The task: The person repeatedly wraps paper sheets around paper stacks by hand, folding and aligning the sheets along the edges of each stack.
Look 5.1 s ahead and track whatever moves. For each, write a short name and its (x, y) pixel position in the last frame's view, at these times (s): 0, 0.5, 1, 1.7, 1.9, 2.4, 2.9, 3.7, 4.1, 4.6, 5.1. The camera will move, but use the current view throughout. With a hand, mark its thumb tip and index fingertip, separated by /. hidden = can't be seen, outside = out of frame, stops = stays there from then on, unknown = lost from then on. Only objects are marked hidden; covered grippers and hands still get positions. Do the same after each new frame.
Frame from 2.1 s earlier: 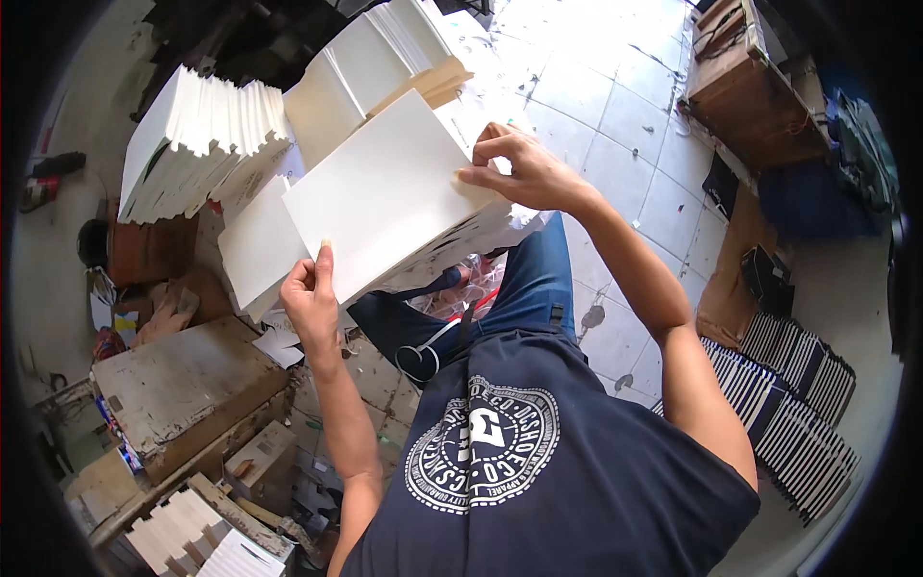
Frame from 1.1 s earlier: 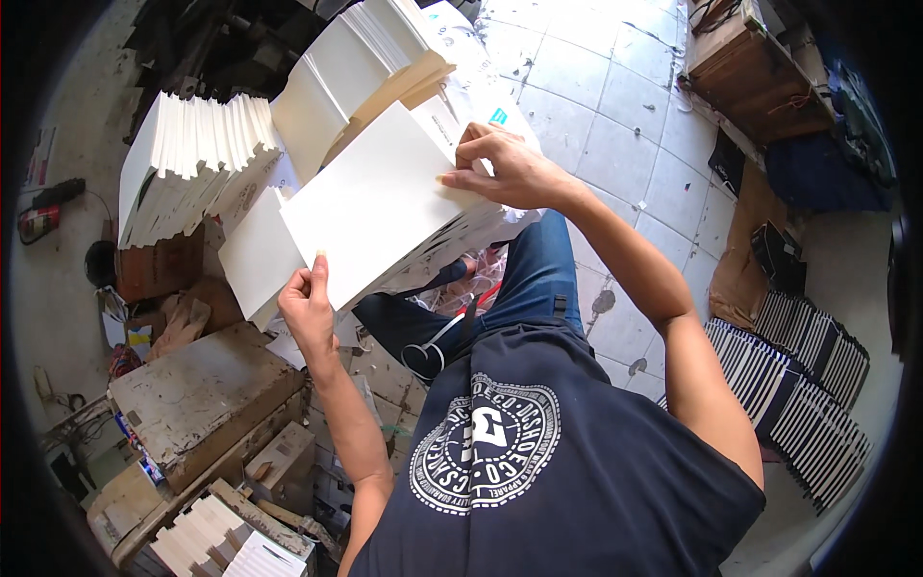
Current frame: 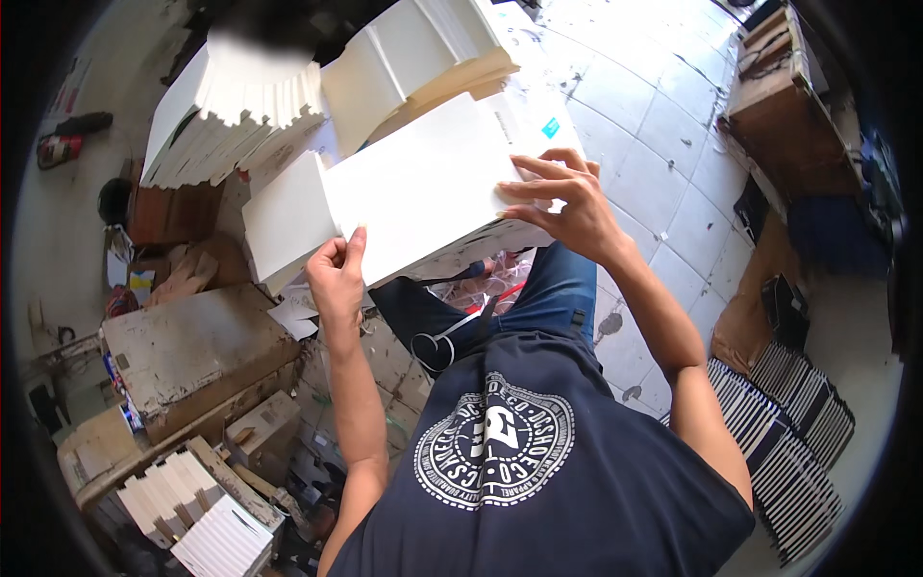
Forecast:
paper block with cream cover sheet: (421, 188) (428, 188) (430, 189) (436, 183) (420, 187) (214, 200) (293, 210) stops
cream paper sheet: hidden hidden hidden hidden hidden hidden (348, 97) (409, 346) (442, 324) (489, 320) (719, 21)
left hand: (360, 230)/(360, 251) (384, 285)/(369, 270) (391, 285)/(380, 275) (382, 267)/(399, 292) (377, 276)/(395, 305) (257, 355)/(265, 334) (293, 336)/(300, 324) (402, 366)/(384, 350) (453, 291)/(441, 271) (483, 340)/(470, 334) (403, 286)/(384, 280)
right hand: (509, 223)/(503, 188) (519, 217)/(514, 186) (523, 215)/(520, 185) (452, 300)/(438, 242) (502, 262)/(503, 193) (258, 229)/(211, 232) (355, 118)/(383, 67) (426, 326)/(437, 319) (470, 286)/(468, 272) (530, 298)/(526, 292) (813, 183)/(814, 151)

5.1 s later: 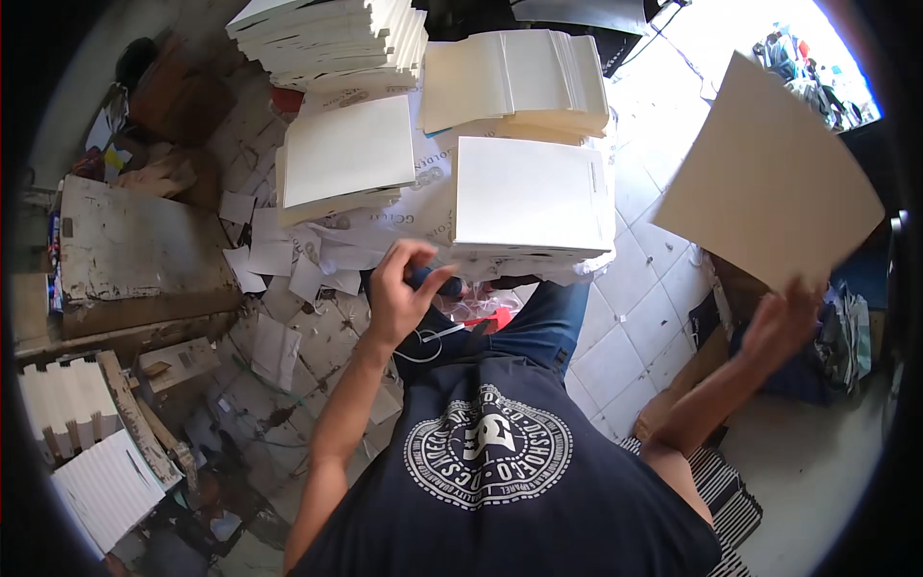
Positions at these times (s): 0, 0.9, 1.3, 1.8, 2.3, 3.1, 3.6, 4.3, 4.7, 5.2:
white printed paper block: (529, 195) hidden hidden hidden hidden hidden hidden (537, 137) (517, 204) (523, 202)
cream paper sheet: (769, 176) (530, 198) (524, 199) (523, 198) (520, 197) (520, 203) (514, 204) (510, 151) hidden hidden
left hand: (453, 271)/(433, 258) (460, 279)/(447, 274) (456, 276)/(447, 269) (448, 264)/(448, 267) (453, 263)/(457, 281) (450, 261)/(453, 282) (444, 265)/(448, 280) (463, 245)/(440, 212) (454, 225)/(423, 208) (394, 282)/(368, 262)
right hand: (790, 289)/(794, 271) (603, 228)/(605, 212) (596, 227)/(597, 211) (593, 228)/(595, 211) (594, 229)/(597, 228) (588, 230)/(595, 237) (488, 305)/(504, 252) (607, 178)/(624, 168) (568, 247)/(613, 233) (491, 121)/(491, 80)

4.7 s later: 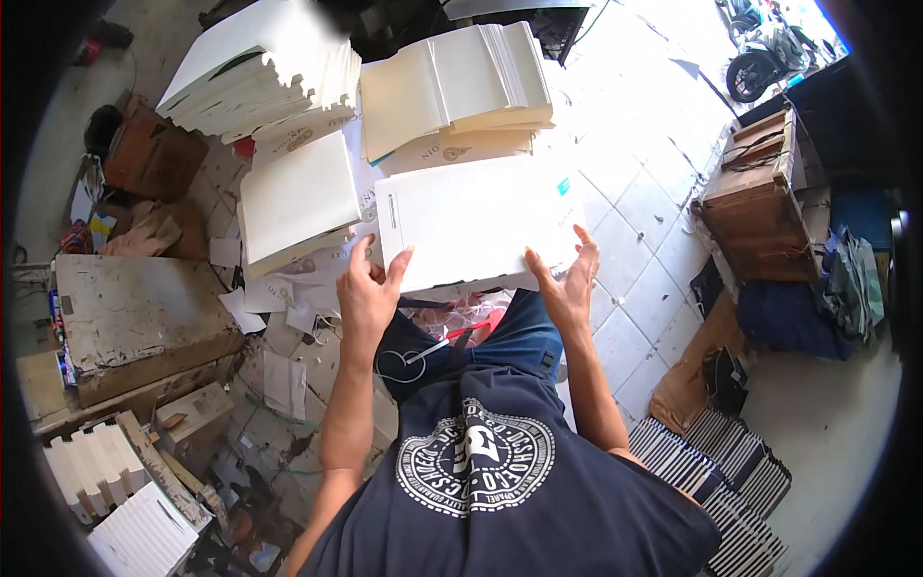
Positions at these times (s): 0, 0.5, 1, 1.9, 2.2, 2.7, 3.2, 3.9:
cream paper sheet: hidden (406, 103) (413, 111) (400, 305) (420, 88) (447, 190) (397, 366) (607, 246)
left hand: (406, 253)/(376, 239) (358, 318)/(334, 300) (349, 321)/(328, 296) (351, 242)/(345, 239) (376, 42)/(363, 40) (444, 156)/(438, 138) (414, 312)/(406, 296) (378, 396)/(372, 392)
right hand: (530, 253)/(579, 229) (436, 134)/(428, 92) (457, 101)/(451, 90) (478, 290)/(478, 223) (665, 261)/(678, 232) (685, 250)/(668, 198) (414, 309)/(421, 293) (664, 249)/(665, 239)

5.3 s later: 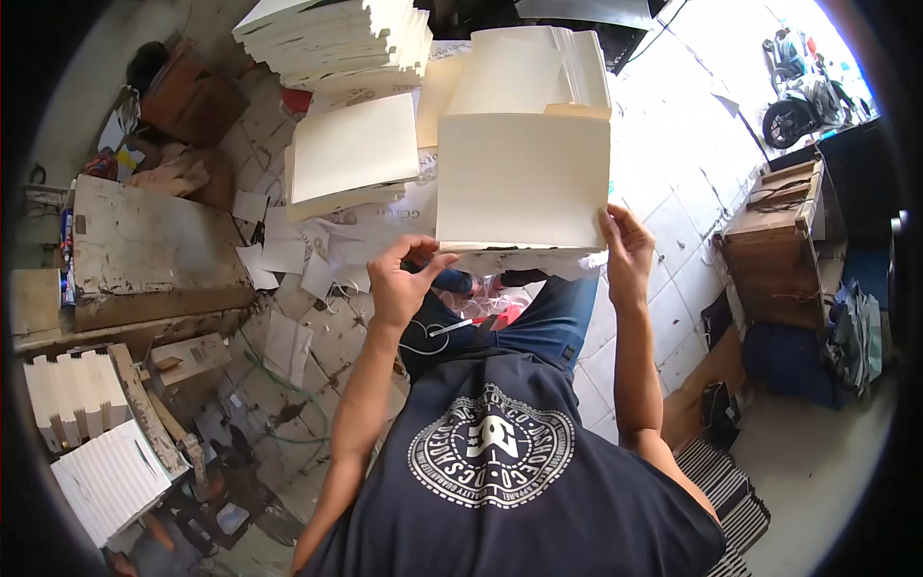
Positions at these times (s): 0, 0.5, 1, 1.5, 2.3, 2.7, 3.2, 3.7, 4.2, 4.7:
white printed paper block: (519, 245) (533, 239) (540, 244) (537, 245) hidden hidden hidden hidden hidden hidden
cream paper sheet: (522, 179) (516, 180) (518, 190) (515, 192) (518, 194) (514, 191) (515, 197) (514, 199) stops
left hand: (450, 255)/(434, 243) (440, 184)/(425, 212) (440, 190)/(422, 220) (435, 193)/(420, 221) (439, 197)/(419, 223) (439, 195)/(419, 222) (443, 258)/(428, 231) (460, 199)/(441, 172) (477, 123)/(446, 153) (472, 155)/(440, 153)
right hand: (606, 213)/(598, 204) (586, 201)/(592, 208) (576, 208)/(580, 217) (571, 210)/(578, 218) (576, 254)/(576, 226) (575, 255)/(575, 227) (582, 257)/(583, 231) (585, 257)/(587, 232) stops

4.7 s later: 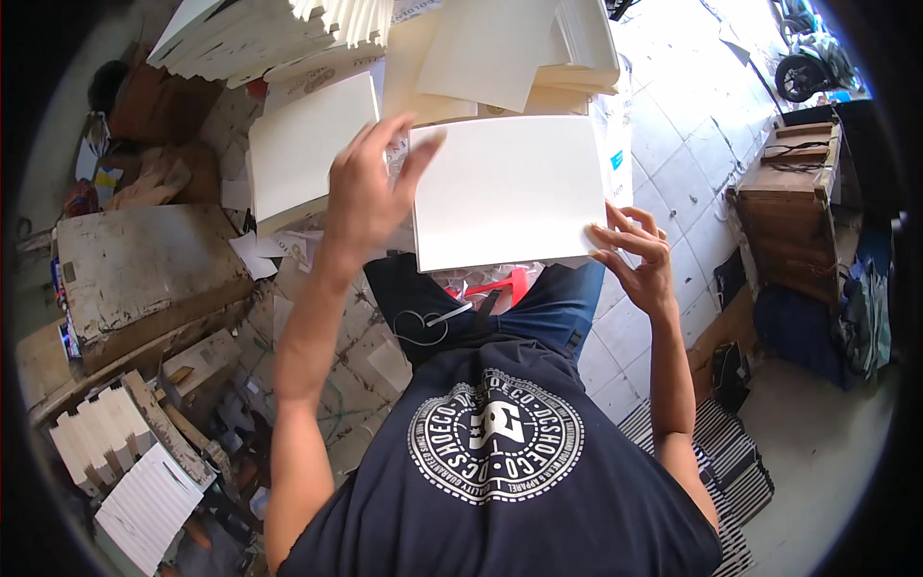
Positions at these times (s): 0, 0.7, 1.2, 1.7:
left hand: (444, 151)/(405, 149) (426, 261)/(416, 260) (411, 244)/(430, 275) (416, 245)/(425, 269)
right hand: (590, 259)/(593, 227) (592, 251)/(595, 221) (497, 299)/(509, 222) (569, 269)/(587, 216)

